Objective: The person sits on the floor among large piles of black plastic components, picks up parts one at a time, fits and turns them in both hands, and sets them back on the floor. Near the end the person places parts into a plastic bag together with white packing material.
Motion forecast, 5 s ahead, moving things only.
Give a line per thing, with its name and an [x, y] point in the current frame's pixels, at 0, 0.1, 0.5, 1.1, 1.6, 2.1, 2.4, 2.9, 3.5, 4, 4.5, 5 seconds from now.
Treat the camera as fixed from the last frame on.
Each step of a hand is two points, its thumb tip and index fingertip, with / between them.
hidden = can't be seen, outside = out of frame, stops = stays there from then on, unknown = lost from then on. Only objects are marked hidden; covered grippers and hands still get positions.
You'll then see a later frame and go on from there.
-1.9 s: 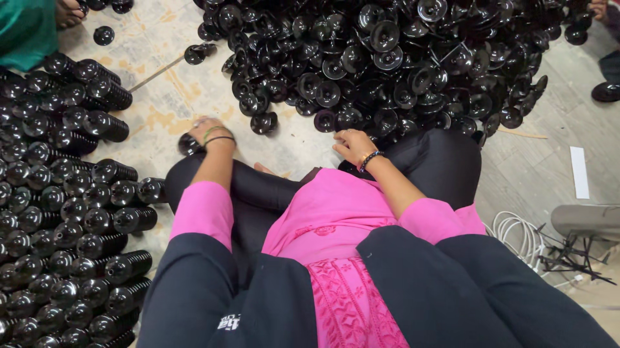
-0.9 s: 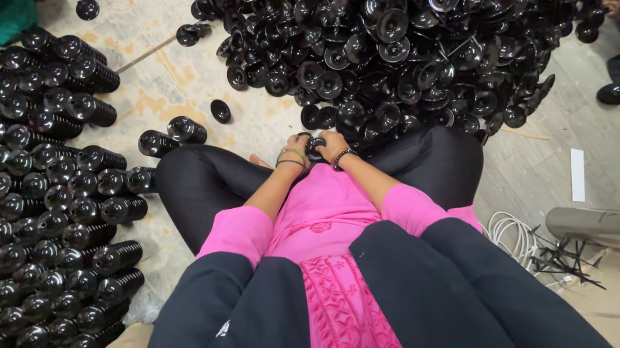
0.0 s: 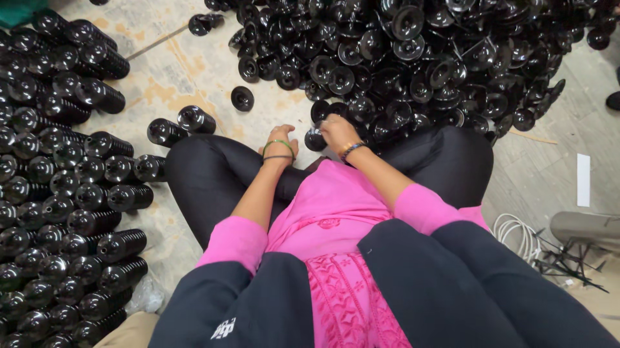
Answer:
black plastic disc: [242, 99] [242, 99] [233, 94] [267, 97] [296, 141] [305, 141] [303, 139] [303, 137] [310, 129] hidden hidden hidden
black plastic disc: [321, 111] [321, 111] [321, 111] [312, 90] [302, 143] hidden hidden hidden hidden hidden hidden hidden
left hand: [295, 143]/[291, 128] [294, 137]/[290, 123] [248, 90]/[245, 66] [279, 93]/[272, 83] [286, 120]/[308, 129] [311, 114]/[311, 117] [309, 111]/[310, 122] [300, 108]/[307, 118] [320, 115]/[318, 105] [303, 118]/[312, 136] [308, 124]/[313, 142] [310, 125]/[314, 137]
right hand: [323, 131]/[322, 131] [318, 137]/[316, 136] [316, 144]/[312, 144] [318, 110]/[316, 104] [307, 149]/[301, 135] [330, 126]/[325, 116] [341, 123]/[336, 119] [330, 123]/[330, 113] [327, 124]/[324, 122] [318, 144]/[314, 142] [321, 149]/[317, 147] [319, 140]/[318, 135]

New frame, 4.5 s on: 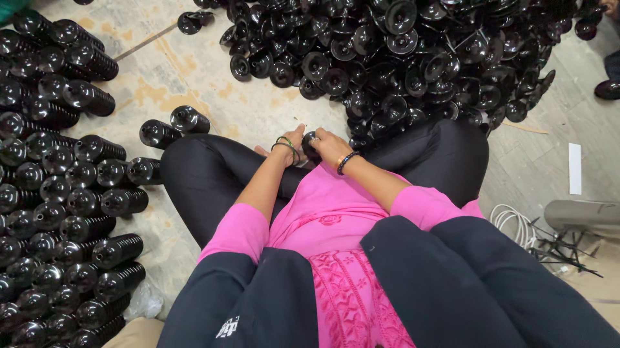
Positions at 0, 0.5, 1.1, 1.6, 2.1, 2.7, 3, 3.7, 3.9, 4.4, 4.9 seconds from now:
stack of black plastic discs: [311, 145] [312, 137] [315, 128] [315, 128] [315, 128] hidden hidden [312, 127] [313, 127] [280, 119] [251, 117]
left hand: [303, 121]/[309, 139] [305, 122]/[310, 135] [302, 115]/[300, 115] [312, 119]/[309, 113] [320, 129]/[307, 109] [300, 109]/[309, 108] [305, 111]/[313, 105] [299, 113]/[308, 124] [299, 112]/[310, 124] [271, 100]/[259, 93] [317, 135]/[312, 128]
right hand: [317, 146]/[313, 144] [315, 138]/[314, 132] [359, 107]/[356, 101] [323, 125]/[320, 117] [349, 114]/[349, 109] [321, 127]/[318, 117] [321, 132]/[315, 117] [318, 128]/[311, 121] [318, 128]/[311, 119] [299, 138]/[303, 114] [370, 127]/[368, 109]

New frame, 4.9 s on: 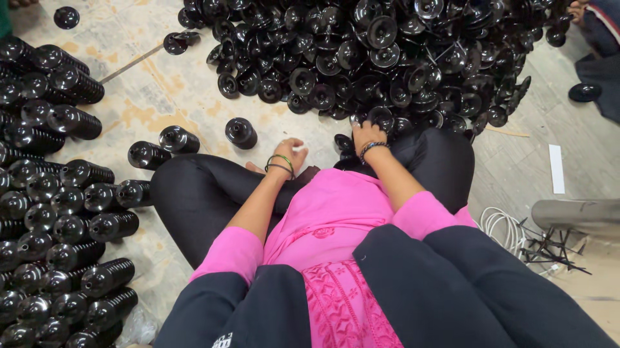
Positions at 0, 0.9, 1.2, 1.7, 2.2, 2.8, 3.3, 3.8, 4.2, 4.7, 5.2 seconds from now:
stack of black plastic discs: hidden [282, 148] [291, 146] [293, 146] [305, 150] stops
left hand: [308, 147]/[302, 140] [279, 122]/[278, 125] [278, 118]/[295, 125] [280, 118]/[299, 125] [280, 121]/[288, 134] [292, 126]/[296, 134] [280, 121]/[297, 127] [286, 120]/[305, 125] [275, 120]/[291, 132] [289, 126]/[300, 146] [290, 126]/[301, 145]
right hand: [359, 137]/[356, 119] [308, 151]/[308, 139] [328, 130]/[326, 119] [304, 144]/[300, 135] [305, 147]/[300, 142] [321, 133]/[321, 130] [354, 133]/[354, 127] [302, 144]/[300, 142] [317, 151]/[310, 146] [307, 151]/[303, 147] [306, 149]/[302, 141]

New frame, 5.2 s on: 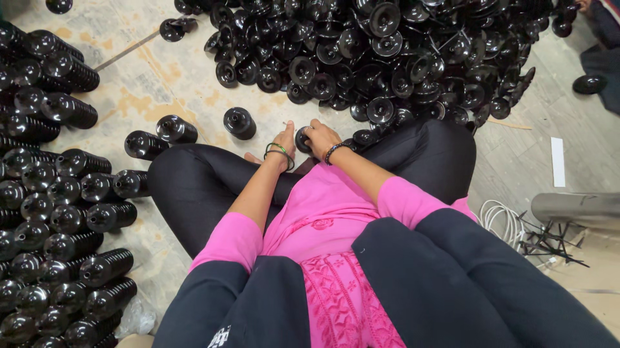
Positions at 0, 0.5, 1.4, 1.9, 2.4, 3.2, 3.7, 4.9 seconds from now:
left hand: [289, 116]/[300, 136] [290, 114]/[296, 133] [286, 113]/[293, 127] [282, 113]/[283, 113] [267, 106]/[290, 113] [269, 103]/[284, 110] [294, 118]/[303, 133] [284, 113]/[292, 104]
right hand: [306, 140]/[302, 132] [345, 116]/[344, 110] [317, 93]/[314, 70] [300, 131]/[300, 126] [335, 83]/[337, 79] [318, 125]/[314, 120] [308, 136]/[301, 130] [340, 108]/[342, 107]

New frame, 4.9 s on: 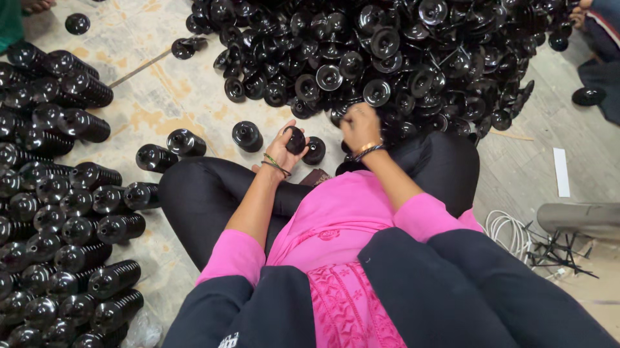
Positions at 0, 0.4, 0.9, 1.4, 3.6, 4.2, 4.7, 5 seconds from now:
stack of black plastic discs: [314, 151] [312, 151] [309, 151] [300, 135] [264, 134] stops
left hand: [290, 126]/[296, 118] [281, 124]/[303, 121] [276, 123]/[292, 129] [301, 137]/[301, 143] [317, 160]/[312, 161] [313, 152]/[308, 150] [288, 133]/[282, 128] [288, 128]/[298, 132]
right hand: [344, 121]/[346, 120] [308, 150]/[303, 142] [316, 150]/[310, 147] [298, 141]/[293, 131] unknown

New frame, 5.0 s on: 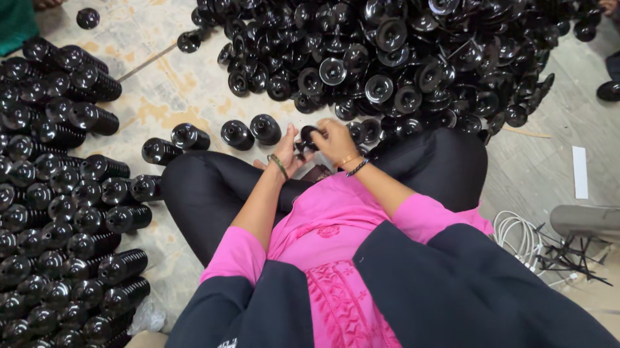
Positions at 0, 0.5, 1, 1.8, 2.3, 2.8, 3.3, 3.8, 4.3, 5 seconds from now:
stack of black plastic discs: [237, 135] [237, 135] [237, 135] [237, 135] [237, 135] [237, 135] [234, 134] [220, 134] stops
stack of black plastic discs: [265, 130] [265, 130] [265, 130] [265, 130] [265, 130] [265, 130] [260, 129] [246, 128] stops
stack of black plastic discs: [300, 148] [304, 148] [316, 150] stops
left hand: [290, 123]/[301, 127] [294, 125]/[306, 131] [294, 126]/[302, 133] [287, 123]/[309, 132] [293, 125]/[316, 132] [281, 123]/[295, 134] [293, 124]/[277, 121] [291, 124]/[285, 126] [300, 124]/[307, 116] [296, 128]/[305, 139]
right hand: [311, 136]/[317, 131] [309, 147]/[305, 139] [351, 132]/[344, 129] [334, 127]/[339, 125] [312, 152]/[309, 144] [317, 146]/[314, 143] [318, 135]/[317, 127] [359, 94]/[356, 89] [313, 151]/[307, 138] [317, 152]/[311, 145]

